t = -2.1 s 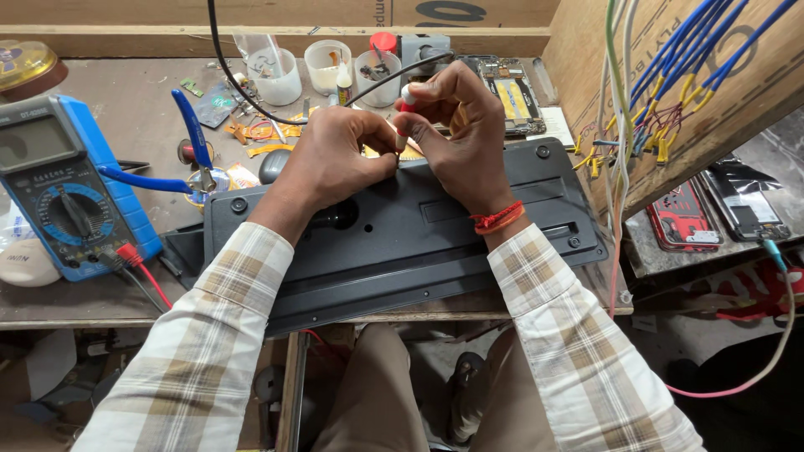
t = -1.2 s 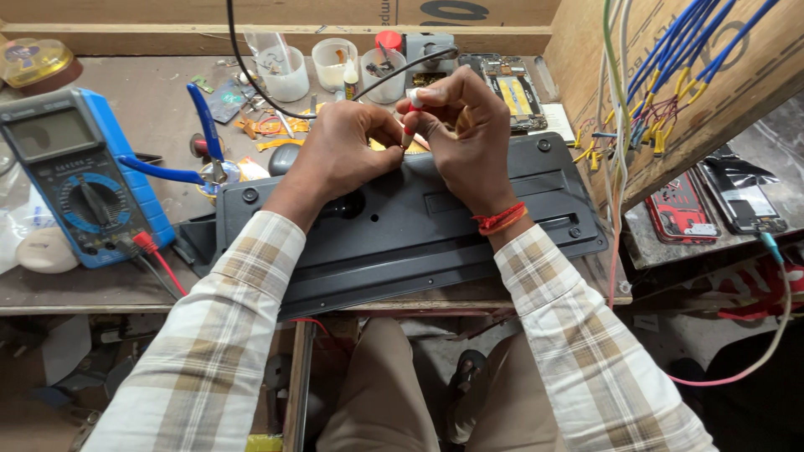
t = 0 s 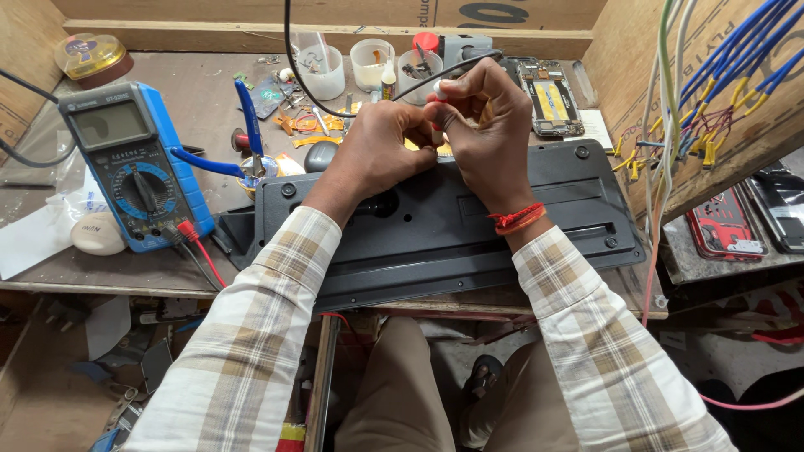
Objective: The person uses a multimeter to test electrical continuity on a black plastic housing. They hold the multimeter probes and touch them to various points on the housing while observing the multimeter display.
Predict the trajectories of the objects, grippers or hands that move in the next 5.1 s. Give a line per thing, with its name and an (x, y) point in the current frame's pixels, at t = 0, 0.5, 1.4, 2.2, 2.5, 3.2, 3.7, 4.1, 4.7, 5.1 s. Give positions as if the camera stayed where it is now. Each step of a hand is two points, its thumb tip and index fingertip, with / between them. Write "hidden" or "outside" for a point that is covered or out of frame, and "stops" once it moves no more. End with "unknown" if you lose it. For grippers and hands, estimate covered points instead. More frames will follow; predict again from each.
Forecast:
small red and white screwdriver: (438, 110) (449, 101) hidden (637, 243) (638, 241) (630, 242) (654, 186) (649, 186) stops
left hand: (430, 152)/(434, 139) (429, 152)/(434, 140) (397, 125)/(413, 137) (410, 170)/(402, 145) (386, 159)/(393, 150) (464, 149)/(469, 138) (589, 183)/(583, 175) (563, 200)/(576, 187) (572, 212)/(581, 197) (573, 218)/(582, 201)
right hand: (430, 104)/(449, 97) (435, 95)/(456, 97) (529, 122)/(529, 112) (635, 248)/(636, 234) (634, 244)/(637, 232) (626, 244)/(629, 229) (675, 169)/(713, 162) (671, 178)/(713, 171) (664, 180)/(707, 173) (659, 177)/(704, 169)

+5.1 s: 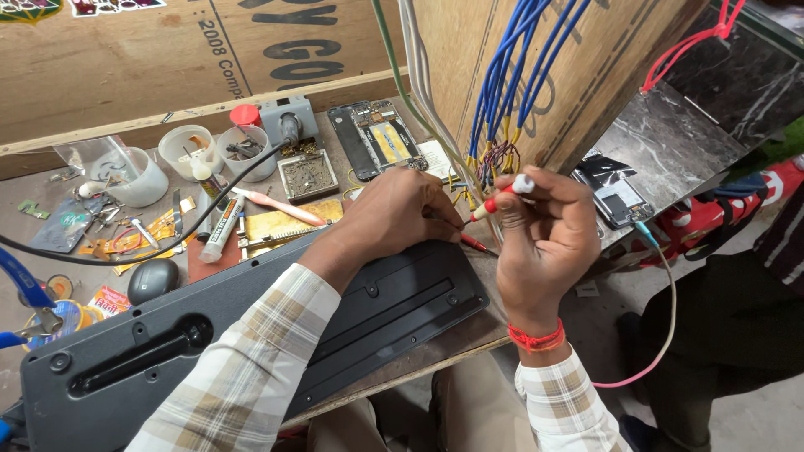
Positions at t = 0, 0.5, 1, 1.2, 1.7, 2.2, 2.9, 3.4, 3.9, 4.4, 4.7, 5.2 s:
small red and white screwdriver: (492, 203) (498, 206) (492, 202) (493, 201) (493, 202) (481, 209) (478, 220) (474, 219) (469, 220) (464, 222) (460, 225) (471, 216)
left hand: (452, 241)/(456, 221) (451, 241)/(454, 221) (450, 240)/(450, 221) (451, 239)/(450, 219) (443, 237)/(451, 223) (438, 244)/(450, 231) (435, 243)/(450, 236) (437, 242)/(449, 234) (436, 241)/(449, 234) (434, 236)/(446, 228) (437, 231)/(434, 223) (432, 233)/(443, 226)
right hand: (502, 194)/(533, 177) (507, 196)/(538, 183) (500, 190)/(530, 175) (501, 190)/(531, 175) (501, 187)/(531, 173) (481, 197)/(510, 179) (477, 215)/(503, 194) (463, 212)/(490, 185) (469, 210)/(485, 202) (461, 218)/(485, 213) (463, 230)/(473, 220) (455, 222)/(488, 212)

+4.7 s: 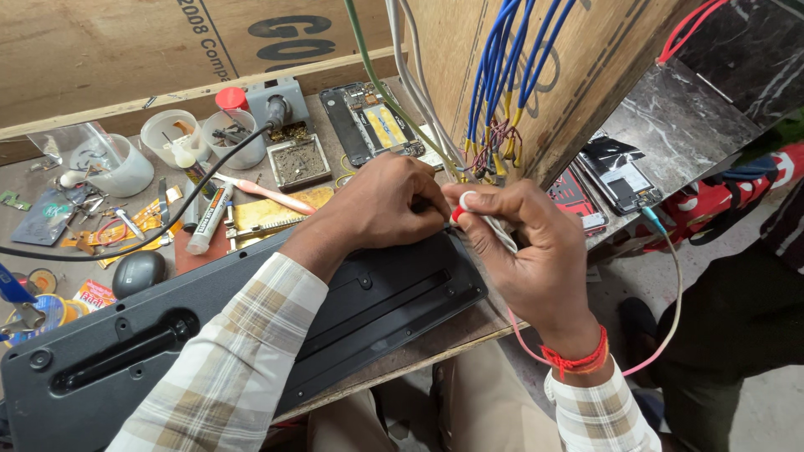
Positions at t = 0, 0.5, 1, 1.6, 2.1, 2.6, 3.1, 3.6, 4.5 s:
right hand: (461, 217)/(472, 207) (453, 209)/(488, 198) (450, 218)/(479, 214) (450, 212)/(472, 202) (447, 212)/(472, 202) (443, 214)/(475, 209) (442, 207)/(474, 204) (463, 219)/(479, 210) (447, 211)/(468, 200)

